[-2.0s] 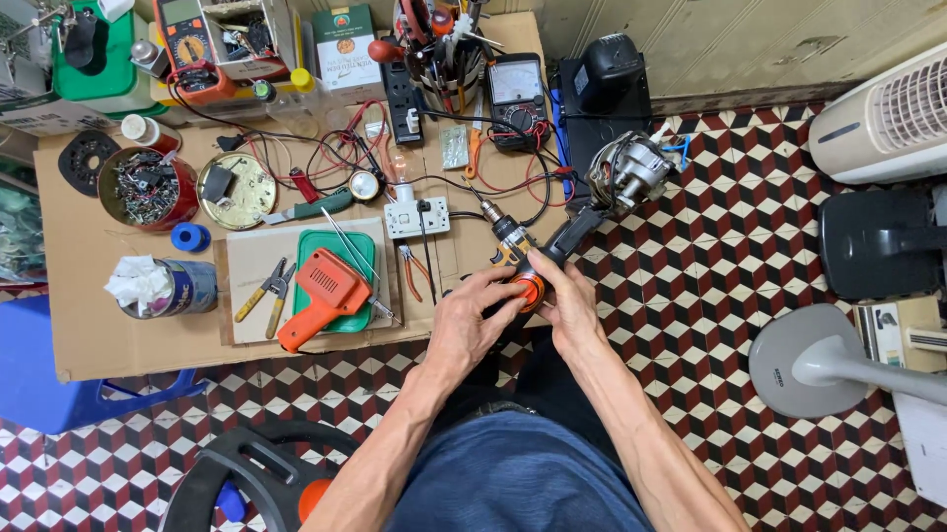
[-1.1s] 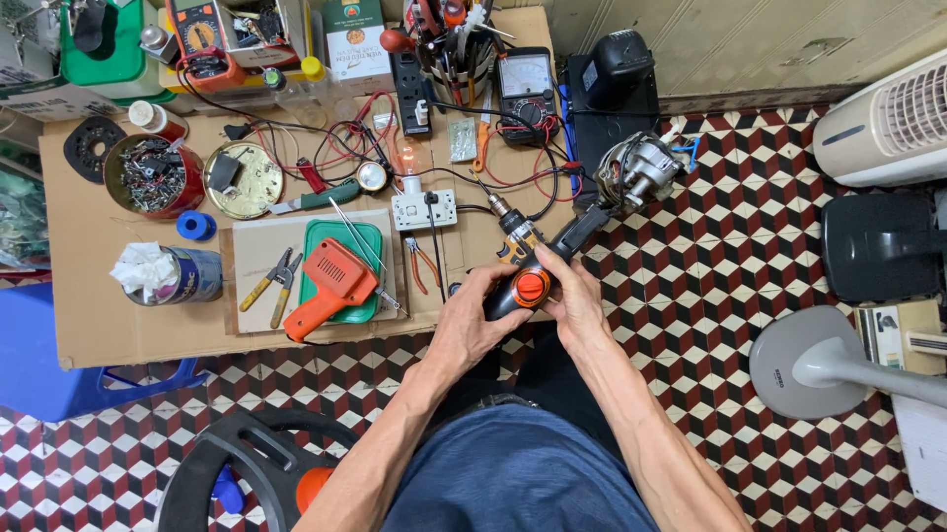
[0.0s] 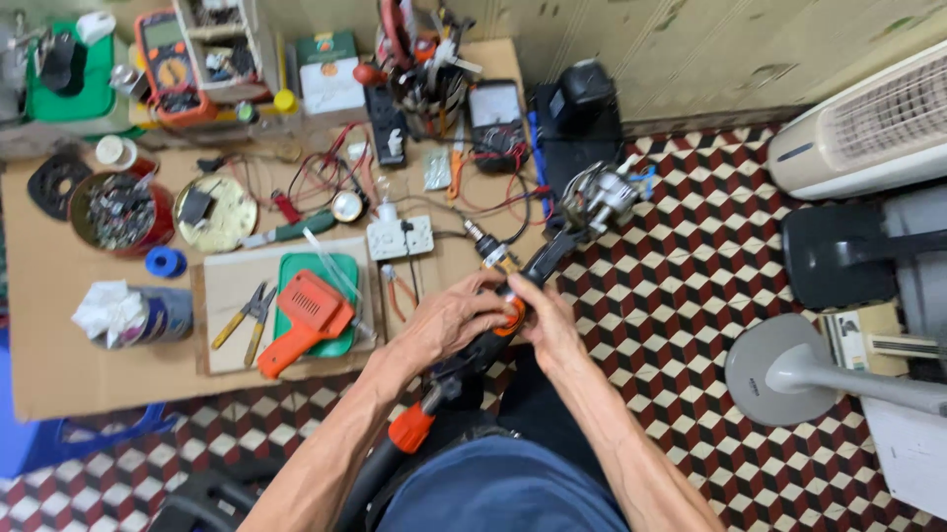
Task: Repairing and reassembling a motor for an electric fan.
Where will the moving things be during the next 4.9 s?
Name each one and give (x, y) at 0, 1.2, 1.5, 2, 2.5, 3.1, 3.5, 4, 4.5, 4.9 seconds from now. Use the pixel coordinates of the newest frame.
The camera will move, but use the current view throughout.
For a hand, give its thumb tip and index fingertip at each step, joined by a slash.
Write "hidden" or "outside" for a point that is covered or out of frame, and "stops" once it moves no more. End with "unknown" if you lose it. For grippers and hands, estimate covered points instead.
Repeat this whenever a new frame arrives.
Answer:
black and orange pedestal fan stand with exposed motor: (488, 340) (463, 327) (464, 326) (460, 328) (460, 332) (463, 335) (460, 335) (462, 336) (463, 331) (471, 312)
left hand: (501, 321)/(508, 311) (458, 365)/(439, 318) (455, 365)/(439, 319) (456, 369)/(440, 322) (461, 369)/(441, 324) (460, 370)/(443, 326) (461, 371)/(441, 327) (458, 372)/(441, 327) (459, 368)/(436, 324) (469, 308)/(456, 295)
right hand: (517, 283)/(516, 281) (489, 281)/(489, 282) (488, 280)/(490, 283) (477, 323)/(482, 308) (472, 315)/(478, 311) (483, 320)/(474, 309) (492, 318)/(476, 315) (500, 322)/(476, 318) (501, 316)/(503, 316) (489, 312)/(485, 303)

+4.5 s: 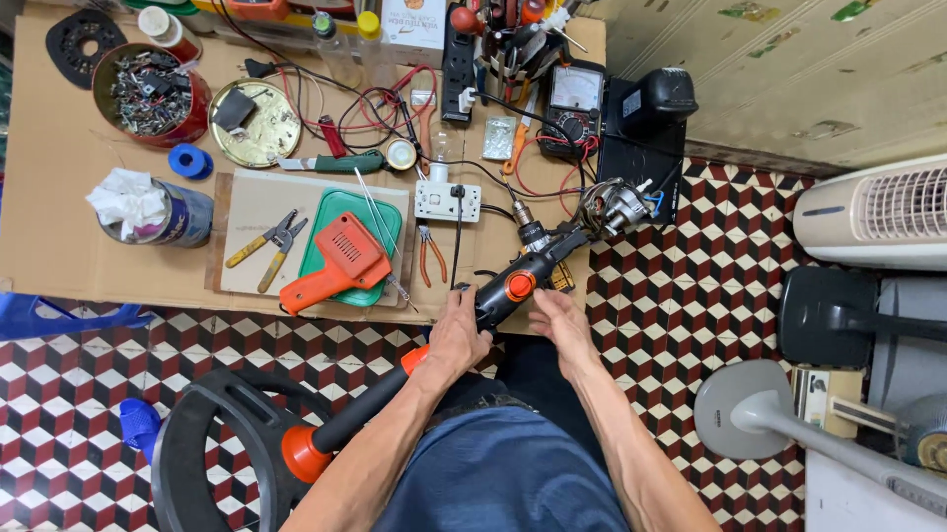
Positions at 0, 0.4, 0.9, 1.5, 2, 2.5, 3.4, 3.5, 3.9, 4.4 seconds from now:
black and orange pedestal fan stand with exposed motor: (499, 299) (514, 282) (518, 276) (520, 273) (521, 271) (520, 270) stops
left hand: (486, 334)/(473, 284) (517, 278)/(501, 260) (524, 267)/(510, 252) (526, 266)/(513, 253) (528, 269)/(511, 254) (532, 273)/(511, 251) (531, 272)/(522, 265) stops
right hand: (541, 293)/(539, 294) (533, 287)/(526, 276) (538, 278)/(529, 269) (539, 274)/(532, 267) (546, 276)/(533, 266) (550, 278)/(535, 268) (550, 241)/(541, 246) stops

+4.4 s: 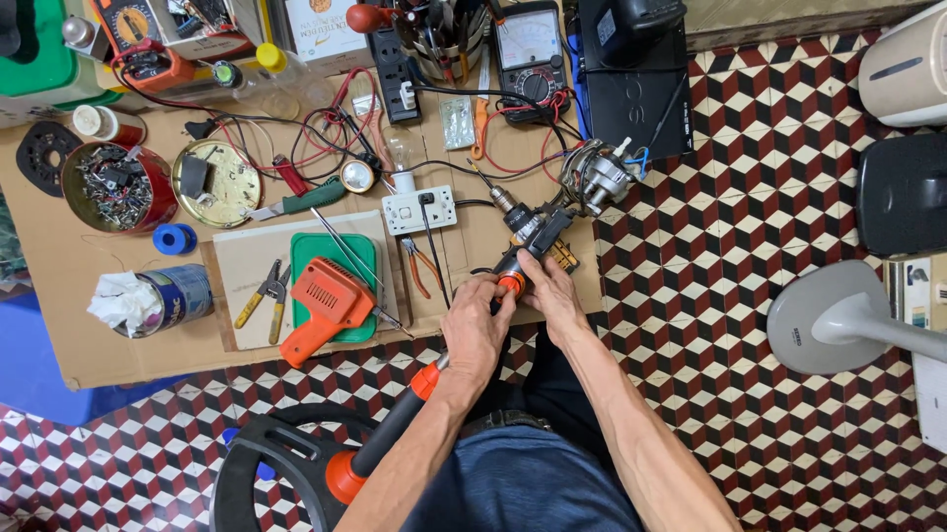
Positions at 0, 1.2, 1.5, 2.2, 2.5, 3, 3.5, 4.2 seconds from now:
black and orange pedestal fan stand with exposed motor: (503, 287) (506, 288) (506, 293) (512, 277) (515, 278) (517, 286) (520, 298) (526, 298)
left hand: (510, 295)/(500, 291) (510, 297)/(500, 293) (514, 304)/(502, 287) (512, 298)/(508, 284) (512, 302)/(511, 287) (517, 312)/(515, 298) (530, 339)/(532, 320) (532, 336)/(539, 321)
right hand: (525, 255)/(520, 255) (537, 259)/(521, 251) (549, 263)/(531, 259) (540, 254)/(525, 256) (540, 257)/(526, 260) (523, 256)/(525, 263) (544, 275)/(539, 274) (546, 274)/(543, 272)

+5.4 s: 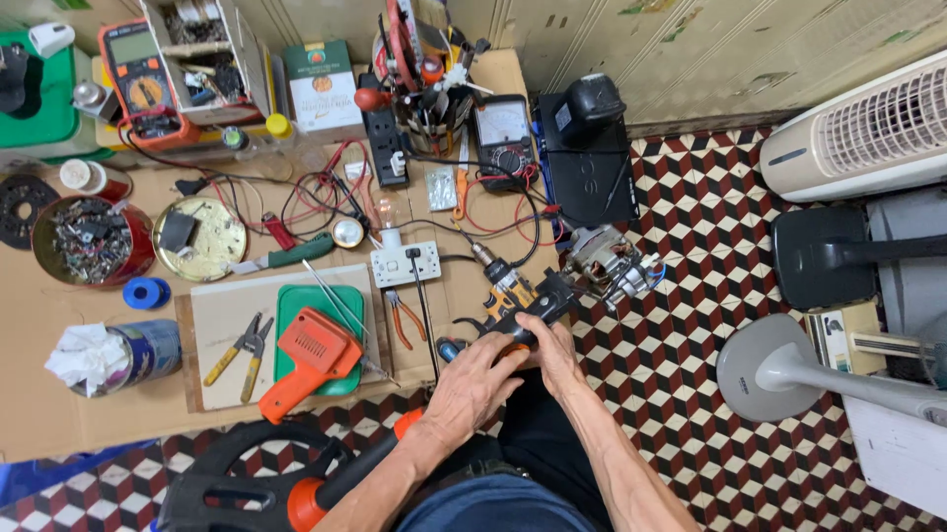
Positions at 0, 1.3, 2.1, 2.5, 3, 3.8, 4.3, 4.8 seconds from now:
black and orange pedestal fan stand with exposed motor: (512, 337) (516, 376) (510, 396) (490, 407) (474, 415) (436, 444) (336, 494) outside
left hand: (515, 383)/(523, 358) (542, 402)/(558, 398) (549, 444)/(559, 435) (536, 476)/(549, 460) (521, 497)/(529, 479) outside outside outside
right hand: (524, 317)/(518, 317) (546, 343)/(532, 354) (554, 392)/(538, 377) (541, 444)/(518, 430) (521, 492)/(503, 465) outside/(416, 520) outside outside

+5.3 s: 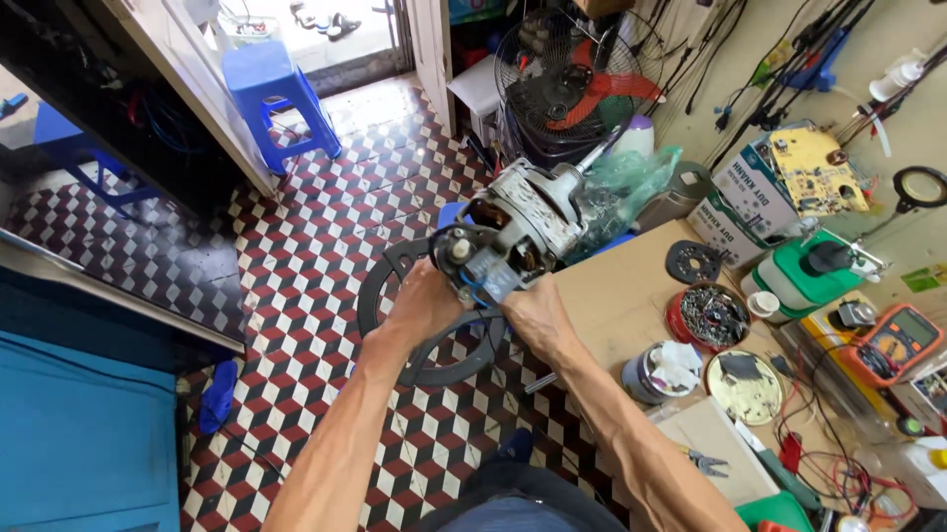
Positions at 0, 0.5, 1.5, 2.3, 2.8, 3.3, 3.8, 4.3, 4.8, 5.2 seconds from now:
black and orange pedestal fan stand with exposed motor: (473, 288) (490, 204) (507, 213) (475, 195) (436, 205) stops
left hand: (477, 291)/(471, 263) (490, 182)/(490, 169) (497, 184)/(495, 165) (499, 145)/(463, 127) (571, 286)/(579, 293) (643, 340)/(637, 369) (665, 349)/(656, 368) (670, 346)/(655, 367) (667, 345)/(652, 362) (731, 370)/(728, 368)
right hand: (482, 279)/(480, 268) (497, 156)/(496, 154) (505, 160)/(513, 140) (550, 225)/(556, 221) (615, 306)/(601, 310) (769, 473)/(763, 477) (789, 433)/(795, 436) (783, 424)/(787, 430) (790, 428)/(796, 432) (770, 399)/(771, 394)

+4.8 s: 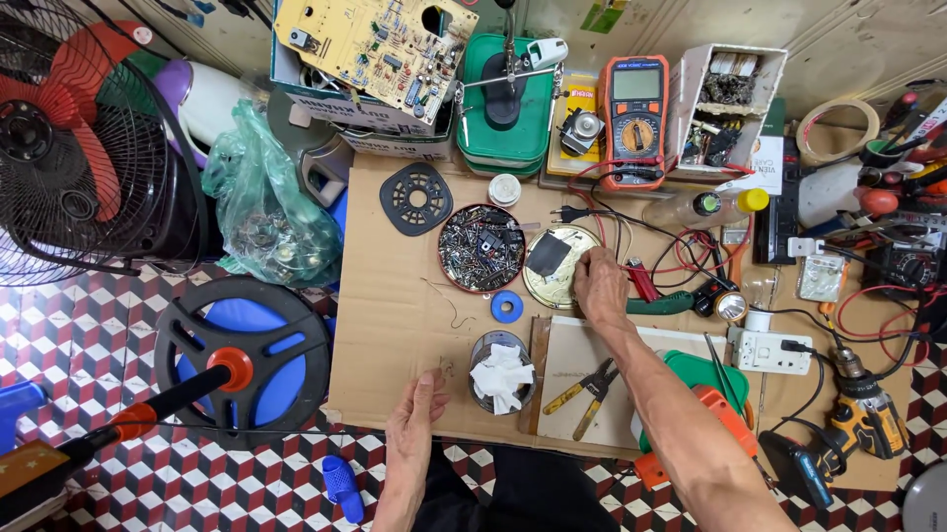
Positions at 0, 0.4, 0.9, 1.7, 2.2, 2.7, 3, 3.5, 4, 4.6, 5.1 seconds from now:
red-handled pliers: hidden hidden hidden hidden hidden hidden outside outside (699, 326) outside outside
small metal screw: hidden (524, 323) (513, 408) (563, 440) (670, 343) (677, 329) (671, 332) (682, 321) (492, 405) outside outside
left hand: (423, 377)/(438, 377) (480, 369)/(481, 351) (504, 420)/(512, 404) (550, 437)/(552, 431) (662, 346)/(664, 345) (673, 338)/(670, 330) (666, 342)/(663, 334) (684, 339)/(670, 318) (515, 384)/(524, 364) outside outside
right hand: (580, 263)/(587, 261) (536, 331)/(533, 316) (525, 416)/(522, 405) (739, 520)/(696, 492) outside (946, 243)/outside outside outside (675, 247)/(642, 247) outside outside

